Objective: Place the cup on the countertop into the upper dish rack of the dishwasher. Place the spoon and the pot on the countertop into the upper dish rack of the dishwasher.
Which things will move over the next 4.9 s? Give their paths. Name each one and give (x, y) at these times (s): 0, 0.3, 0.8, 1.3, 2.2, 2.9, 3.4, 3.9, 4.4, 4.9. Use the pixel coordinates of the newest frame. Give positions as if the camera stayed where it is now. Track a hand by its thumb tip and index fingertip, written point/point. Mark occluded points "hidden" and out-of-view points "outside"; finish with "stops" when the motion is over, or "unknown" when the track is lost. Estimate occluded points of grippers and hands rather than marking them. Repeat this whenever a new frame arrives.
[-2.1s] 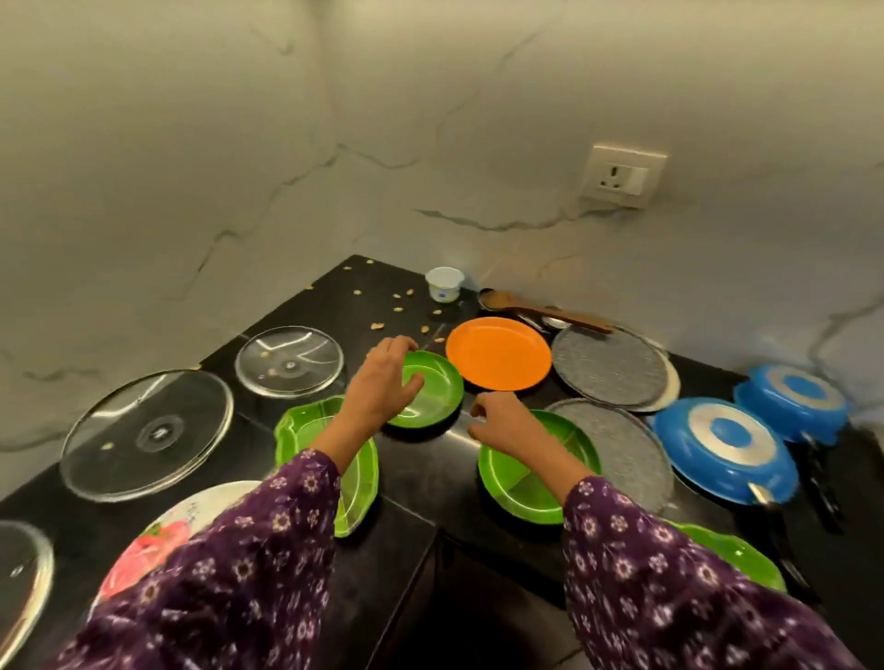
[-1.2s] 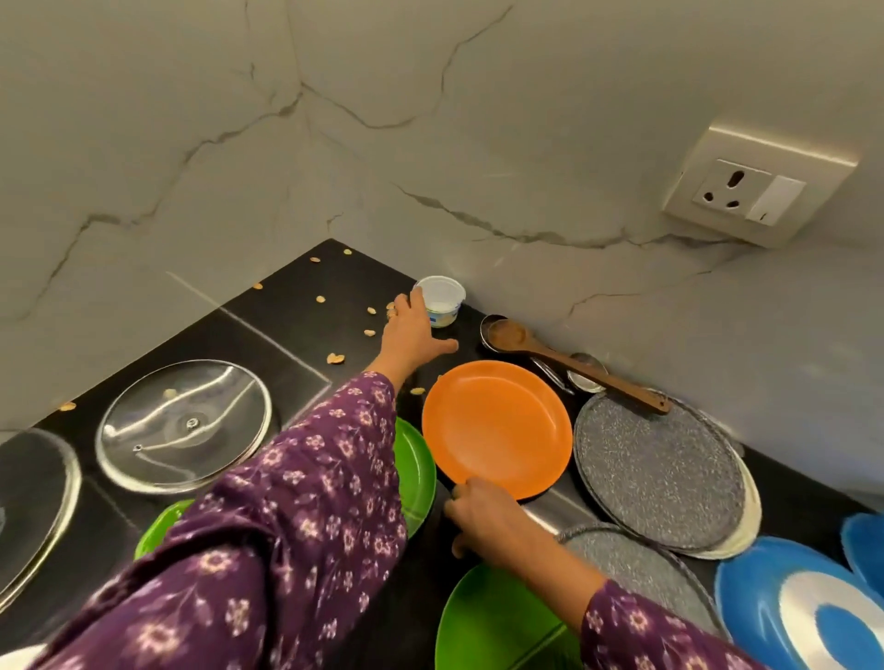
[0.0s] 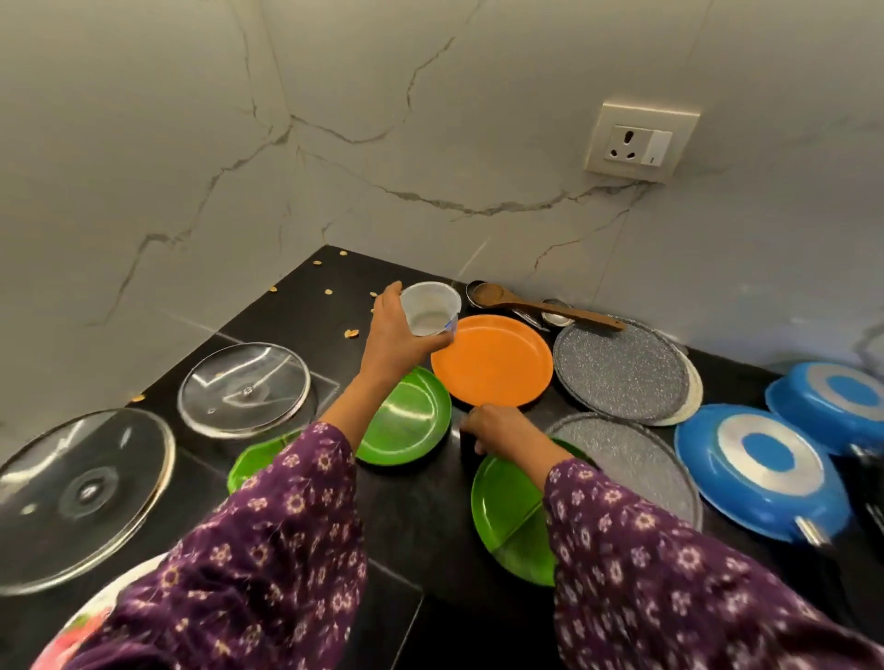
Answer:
small white plastic cup with blue and green print: (431, 309) (506, 404) outside outside outside outside outside stops
left hand: (452, 334)/(399, 284) (530, 452)/(481, 364) outside outside outside outside outside (703, 636)/(718, 608) (478, 489)/(478, 462) (509, 377)/(504, 358)
right hand: (476, 447)/(470, 433) (564, 431)/(543, 443) outside unknown

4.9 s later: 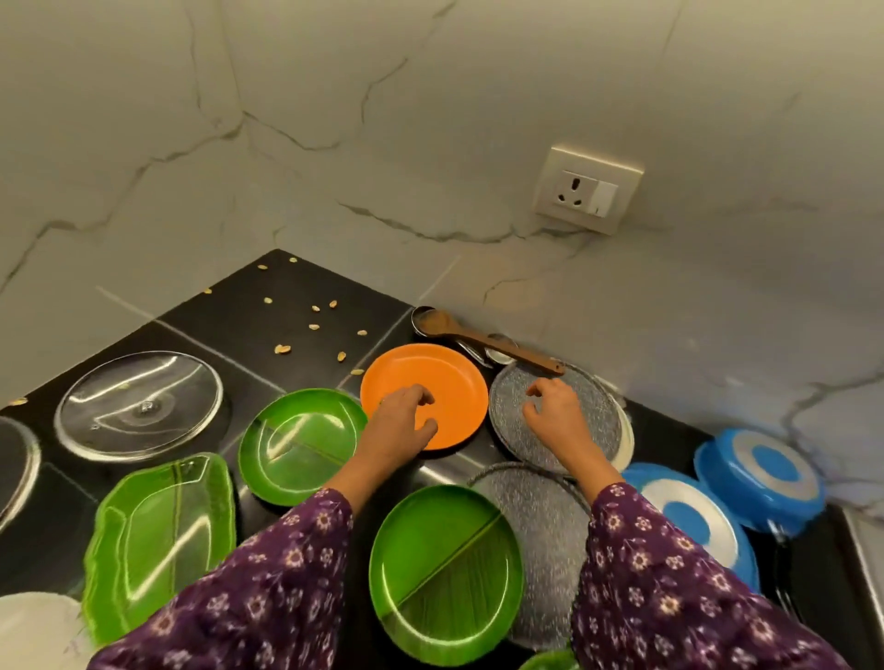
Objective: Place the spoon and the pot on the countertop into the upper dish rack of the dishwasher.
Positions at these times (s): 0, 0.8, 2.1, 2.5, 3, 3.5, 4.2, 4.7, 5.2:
wooden spoon: (486, 341) (487, 337) hidden outside outside outside outside outside outside
left hand: (432, 420)/(430, 399) (444, 402)/(441, 389) outside outside outside outside outside outside outside
right hand: (530, 401)/(530, 393) (534, 356)/(537, 350) unknown

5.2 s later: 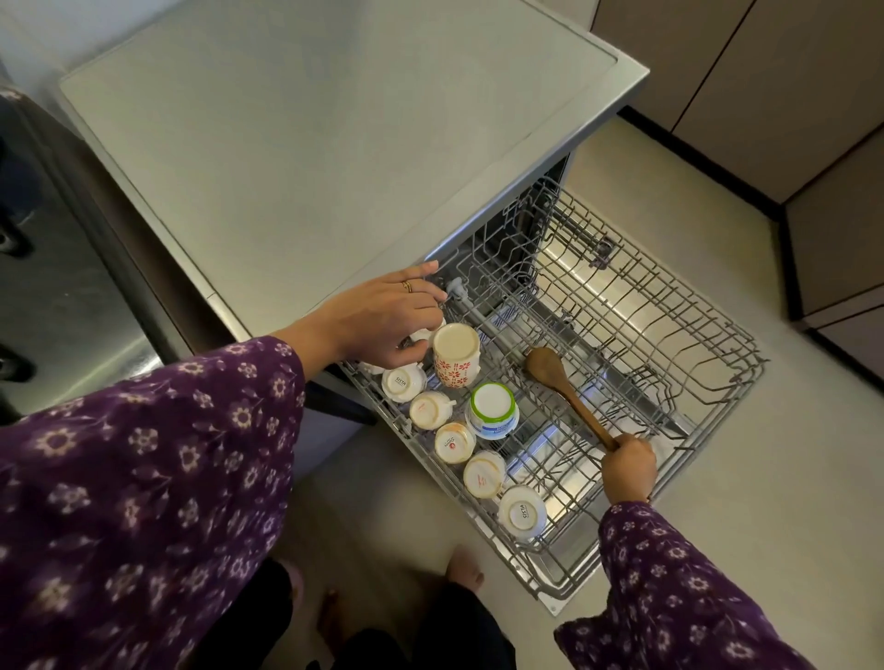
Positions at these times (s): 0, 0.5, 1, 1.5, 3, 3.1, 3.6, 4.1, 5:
wooden spoon: (579, 405) (576, 403) (572, 408) (529, 411) stops
left hand: (429, 337)/(417, 336) (427, 335)/(417, 335) (425, 336)/(416, 331) (97, 449)/(118, 415) outside outside outside outside outside
right hand: (615, 454)/(611, 449) (611, 447)/(604, 444) (573, 422)/(575, 414) (264, 421)/(264, 403) outside outside outside outside outside

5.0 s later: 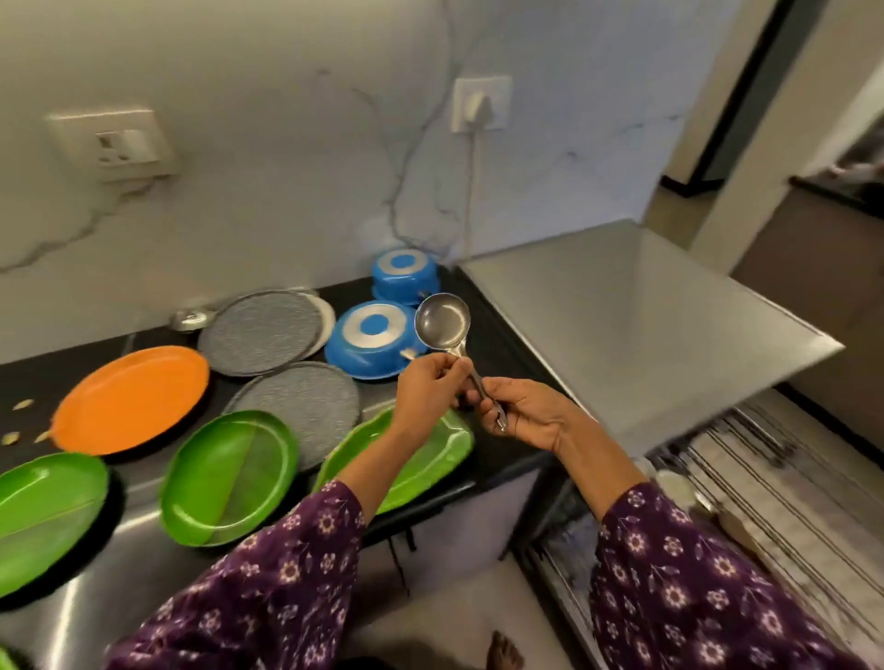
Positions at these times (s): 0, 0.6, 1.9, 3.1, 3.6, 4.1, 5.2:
short steel ladle: (454, 345) (790, 474) (693, 477) hidden hidden hidden hidden
left hand: (466, 361)/(468, 382) (697, 453)/(693, 450) (704, 415)/(712, 403) (459, 417)/(457, 399) (179, 477)/(166, 458) (135, 447)/(143, 444) (177, 421)/(183, 426)
right hand: (479, 387)/(461, 387) (807, 525)/(795, 520) (722, 506)/(719, 502) (526, 436)/(515, 430) (288, 405)/(285, 398) (298, 296)/(293, 293) (200, 317)/(209, 314)

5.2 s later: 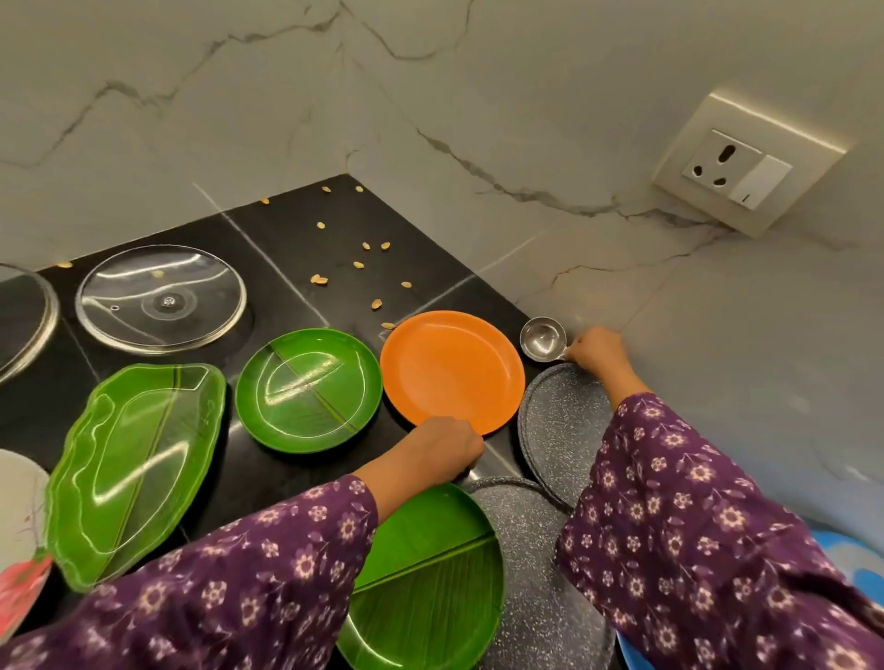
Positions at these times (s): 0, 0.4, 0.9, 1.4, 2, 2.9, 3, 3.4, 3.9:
long steel ladle: (551, 341) (527, 317) (547, 264) (800, 424) hidden hidden hidden outside outside
left hand: (447, 441)/(445, 457) (451, 453)/(451, 462) (455, 458)/(461, 458) (502, 541)/(514, 517) outside unknown
right hand: (567, 355)/(576, 360) (542, 326)/(543, 334) (562, 278)/(554, 285) (792, 384)/(789, 378) unknown

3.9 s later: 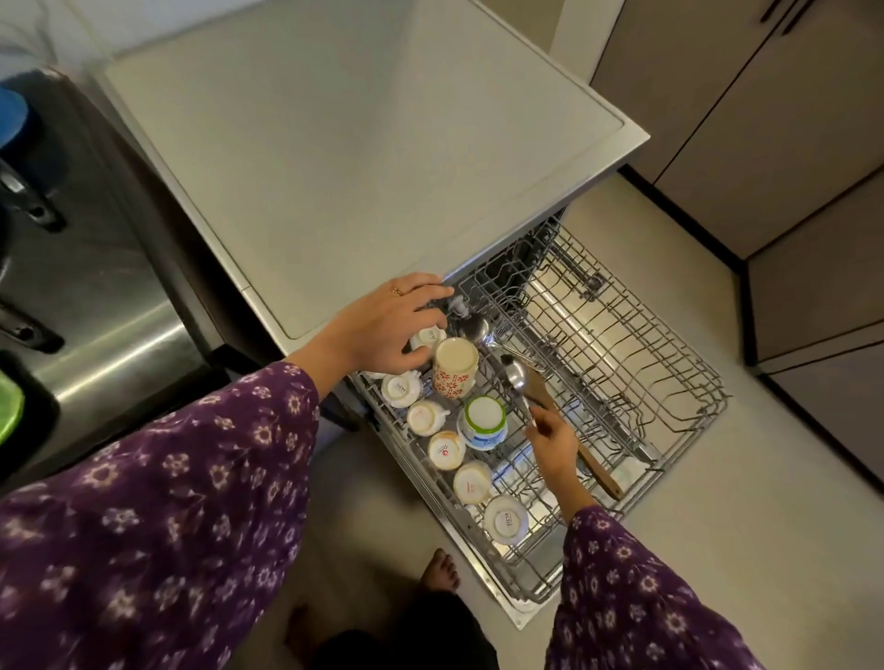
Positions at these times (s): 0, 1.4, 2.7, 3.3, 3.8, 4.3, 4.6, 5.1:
long steel ladle: (525, 397) (538, 414) (532, 449) (527, 441) (519, 530) hidden hidden hidden
left hand: (429, 343)/(437, 324) (428, 340)/(434, 325) (426, 352)/(431, 334) (422, 354)/(426, 339) (320, 359)/(338, 340) outside outside outside
right hand: (530, 431)/(527, 412) (534, 411)/(530, 415) (540, 442)/(521, 442) (547, 481)/(524, 441) (389, 432)/(388, 406) outside outside outside

